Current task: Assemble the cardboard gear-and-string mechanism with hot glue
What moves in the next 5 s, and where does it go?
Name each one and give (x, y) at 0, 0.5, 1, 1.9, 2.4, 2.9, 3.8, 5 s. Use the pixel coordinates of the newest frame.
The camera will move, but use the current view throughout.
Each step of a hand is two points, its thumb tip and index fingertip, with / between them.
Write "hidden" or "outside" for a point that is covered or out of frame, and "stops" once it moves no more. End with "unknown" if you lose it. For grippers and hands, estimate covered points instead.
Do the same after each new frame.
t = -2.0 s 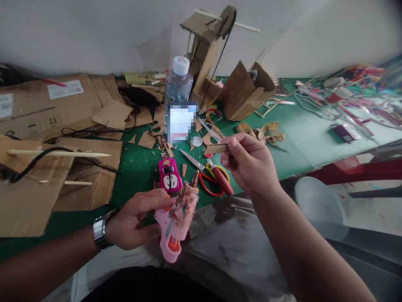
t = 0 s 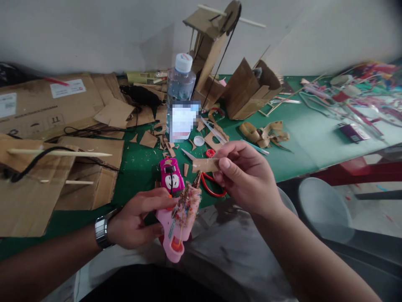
pink hot glue gun: (180, 221) (181, 220) (181, 218) (176, 216) (158, 192) (157, 185) hidden (158, 184)
small cardboard strip: (205, 165) (208, 165) (218, 155) (224, 141) hidden hidden hidden hidden
left hand: (165, 232)/(175, 199) (166, 231)/(177, 200) (168, 231)/(181, 199) (161, 233)/(175, 200) (143, 208)/(166, 191) (140, 194)/(152, 210) unknown
right hand: (217, 158)/(221, 156) (220, 154)/(226, 153) (228, 147)/(233, 148) (217, 138)/(225, 137) (219, 143)/(219, 143) (227, 142)/(220, 141) (196, 156)/(197, 156) (255, 116)/(259, 119)

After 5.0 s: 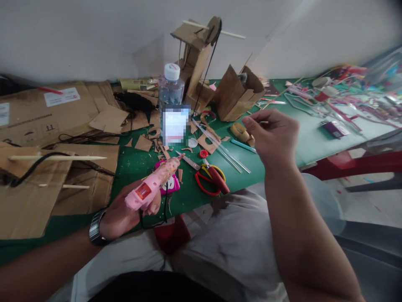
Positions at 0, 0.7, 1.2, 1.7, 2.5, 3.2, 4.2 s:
small cardboard strip: hidden (221, 146) (226, 155) (221, 146) hidden hidden (216, 145)
left hand: (132, 193)/(146, 206) (140, 198)/(146, 207) (140, 198)/(157, 197) unknown
right hand: (240, 118)/(244, 120) (240, 114)/(240, 116) (238, 113)/(236, 117) (226, 122)/(225, 122) (211, 143)/(206, 143) (209, 144)/(207, 146) (215, 129)/(219, 132)

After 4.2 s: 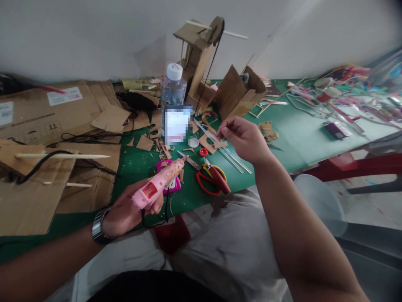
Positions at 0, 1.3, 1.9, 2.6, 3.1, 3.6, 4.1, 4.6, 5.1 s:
pink hot glue gun: (158, 185) (161, 179) (158, 177) (155, 176) stops
left hand: (142, 195)/(165, 189) (150, 183)/(153, 212) (149, 181)/(144, 212) (145, 179)/(143, 212) (142, 180)/(142, 211) (141, 181)/(142, 215) stops
right hand: (217, 129)/(221, 132) (250, 116)/(249, 117) (231, 120)/(235, 127) (238, 126)/(239, 129) (237, 125)/(239, 125) (236, 120)/(238, 120) stops

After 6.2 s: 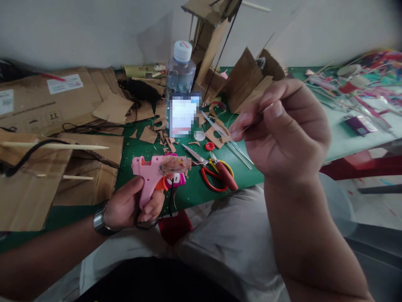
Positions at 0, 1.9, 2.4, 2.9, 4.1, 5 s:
pink hot glue gun: (156, 170) (153, 176) (154, 178) hidden (185, 213) hidden
left hand: (143, 176)/(141, 212) (137, 182)/(165, 200) (137, 182)/(138, 219) unknown
right hand: (265, 104)/(267, 105) (234, 116)/(231, 119) (229, 117)/(229, 121) (221, 119)/(222, 122) (211, 123)/(215, 123) (234, 112)/(238, 116)

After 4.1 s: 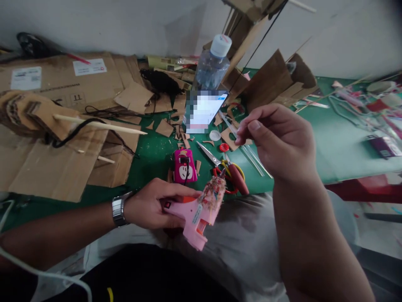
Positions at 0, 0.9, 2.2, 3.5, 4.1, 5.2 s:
pink hot glue gun: (200, 210) hidden (172, 161) (171, 161) (171, 159) (170, 157)
right hand: (246, 124)/(248, 124) (281, 114)/(280, 119) (241, 166)/(236, 170) (290, 108)/(299, 109) (285, 133)/(293, 131) (250, 143)/(265, 125)

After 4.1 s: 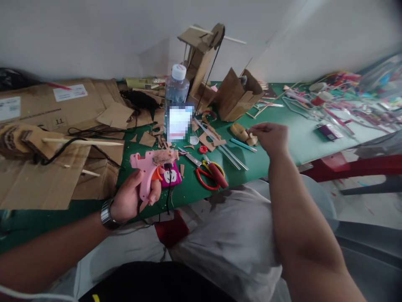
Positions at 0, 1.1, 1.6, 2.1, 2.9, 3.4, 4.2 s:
right hand: (249, 130)/(254, 128) (216, 142)/(225, 127) (215, 133)/(219, 125) (213, 136)/(213, 127) (265, 117)/(271, 104) (248, 128)/(253, 117) (223, 140)/(228, 118)

